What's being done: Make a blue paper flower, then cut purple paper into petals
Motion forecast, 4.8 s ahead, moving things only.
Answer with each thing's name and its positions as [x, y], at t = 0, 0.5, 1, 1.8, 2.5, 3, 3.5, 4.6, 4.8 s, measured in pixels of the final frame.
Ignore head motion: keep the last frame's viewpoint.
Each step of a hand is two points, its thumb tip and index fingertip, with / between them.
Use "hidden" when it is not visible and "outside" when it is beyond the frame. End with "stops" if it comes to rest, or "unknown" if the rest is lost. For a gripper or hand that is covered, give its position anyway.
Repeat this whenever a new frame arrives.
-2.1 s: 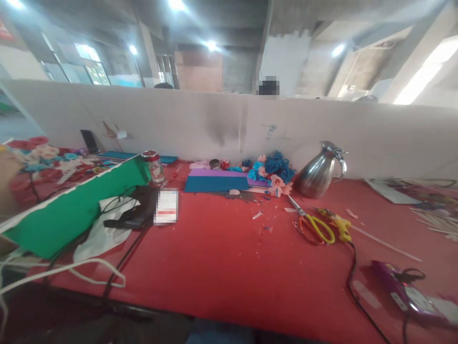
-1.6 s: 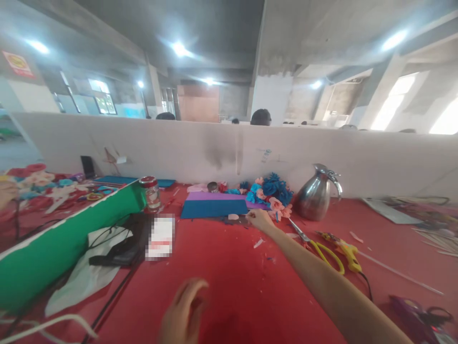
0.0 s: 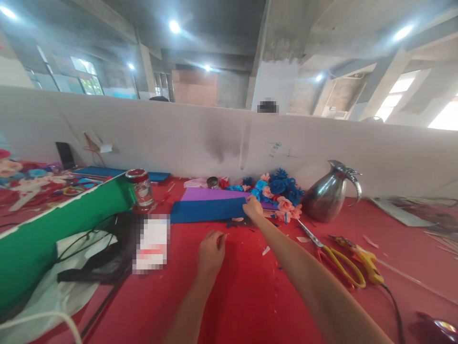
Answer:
dark blue paper sheet: [209, 209] [219, 183] [216, 217] [199, 224] stops
long purple paper sheet: [217, 194] [217, 194] [217, 194] [223, 196] [221, 188] [220, 209] stops
plastic-wrapped pack of paper: hidden hidden hidden [224, 202] [221, 191] [215, 216] [222, 220] stops
pink paper flower: [288, 210] [288, 210] [288, 210] [288, 210] [288, 210] [288, 210] [288, 210] [333, 227] [300, 181]
left hand: [224, 234]/[225, 239] [221, 238]/[224, 229] [216, 235]/[214, 222] [216, 241]/[221, 231] [216, 238]/[220, 226] [215, 234]/[216, 221] [230, 238]/[233, 227] [258, 235]/[253, 232] [257, 236]/[252, 230]
right hand: [246, 207]/[246, 201] [256, 187]/[254, 187] [253, 216]/[251, 218] [233, 206]/[236, 203] [233, 186]/[232, 186] [217, 211]/[216, 212] [294, 238]/[287, 231] [332, 228]/[332, 217] [297, 182]/[298, 175]

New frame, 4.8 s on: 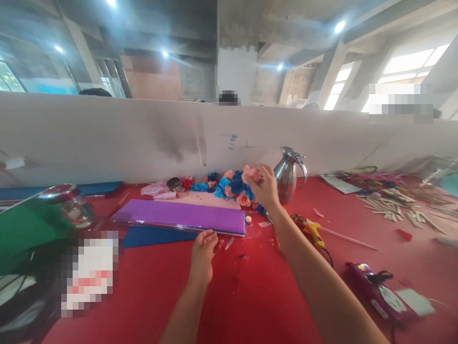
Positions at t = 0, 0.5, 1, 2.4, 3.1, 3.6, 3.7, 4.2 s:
long purple paper sheet: [182, 215] [182, 215] [184, 216] [178, 224] [177, 223] [175, 224] [174, 225] [176, 223]
plastic-wrapped pack of paper: [182, 226] [182, 226] [184, 227] [178, 237] [177, 237] [176, 238] [177, 239] [184, 236]
pink paper flower: [251, 175] [245, 189] stops
right hand: [248, 177]/[248, 170] [257, 191]/[253, 188] [250, 233]/[248, 229] [231, 251]/[224, 247] [223, 261]/[215, 253] [218, 263]/[211, 266] [221, 256]/[217, 262] [234, 244]/[231, 246]

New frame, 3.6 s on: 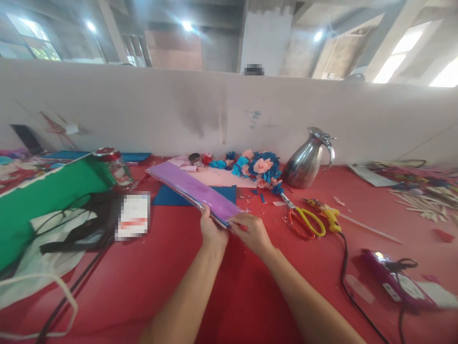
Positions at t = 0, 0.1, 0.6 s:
right hand: [232, 223]/[226, 225] [235, 219]/[231, 224] [247, 211]/[245, 213]

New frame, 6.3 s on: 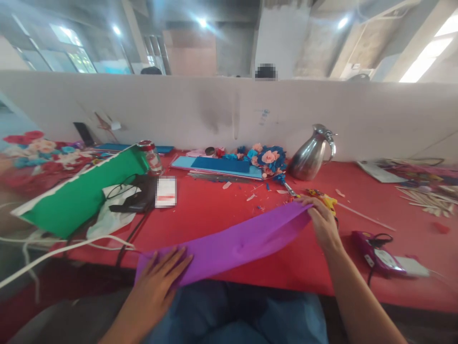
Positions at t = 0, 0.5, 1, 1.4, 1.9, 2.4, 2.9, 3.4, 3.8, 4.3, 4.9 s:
long purple paper sheet: [229, 247] [212, 255] [217, 229] [222, 225] [226, 219] [226, 219] [223, 219] [220, 222] [214, 207] [217, 197] [218, 202]
left hand: [173, 283]/[192, 260] [156, 266]/[161, 254] [174, 234]/[180, 218] [198, 234]/[207, 222] [197, 229]/[207, 221] [209, 245]/[213, 226] [188, 233]/[192, 223] [180, 233]/[183, 224] [183, 234]/[185, 231] [202, 222]/[200, 210] [199, 245]/[200, 233]
right hand: [307, 210]/[303, 208] [283, 210]/[277, 203] [271, 190]/[267, 182] [248, 206]/[238, 202] [245, 210]/[243, 202] [255, 215]/[250, 204] [256, 204]/[247, 202] [257, 196]/[253, 194] [245, 164]/[238, 164] [248, 201]/[247, 208] [256, 206]/[248, 204]

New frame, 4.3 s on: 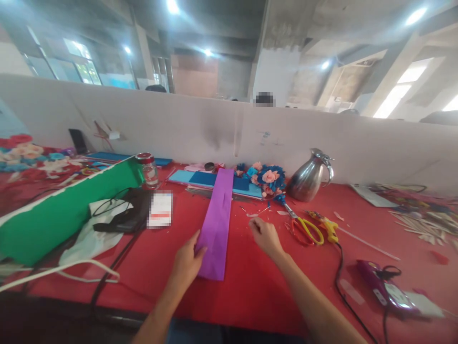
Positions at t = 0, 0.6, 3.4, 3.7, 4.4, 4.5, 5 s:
long purple paper sheet: [218, 218] [221, 223] [202, 221] [201, 221] stops
yellow and red scissors: [301, 224] [301, 224] [245, 279] [233, 273] [222, 268] stops
left hand: [200, 246]/[199, 231] [198, 276]/[199, 260] [177, 263]/[174, 258] unknown
right hand: [252, 223]/[250, 230] [260, 229]/[251, 226] [243, 270]/[245, 290] [229, 263]/[233, 284] [212, 259]/[224, 275] stops

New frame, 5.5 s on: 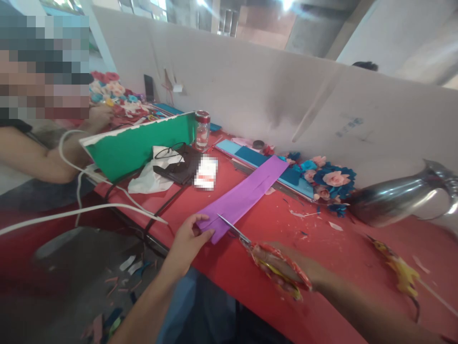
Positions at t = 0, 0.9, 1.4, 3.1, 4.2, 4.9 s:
long purple paper sheet: [244, 195] [244, 196] [244, 196] [262, 193] stops
yellow and red scissors: [265, 257] [258, 249] [258, 250] [315, 249] [331, 262] [331, 262]
small purple paper piece: hidden hidden hidden [231, 249] [253, 242] [227, 214]
left hand: [216, 229]/[209, 218] [217, 228]/[209, 218] [217, 230]/[210, 220] [235, 259]/[211, 221] [215, 236]/[218, 230] [207, 217]/[215, 210]
right hand: [255, 252]/[260, 266] [245, 235]/[252, 256] [246, 233]/[253, 255] [310, 255]/[304, 243] [259, 236]/[254, 242] [233, 208]/[231, 207]

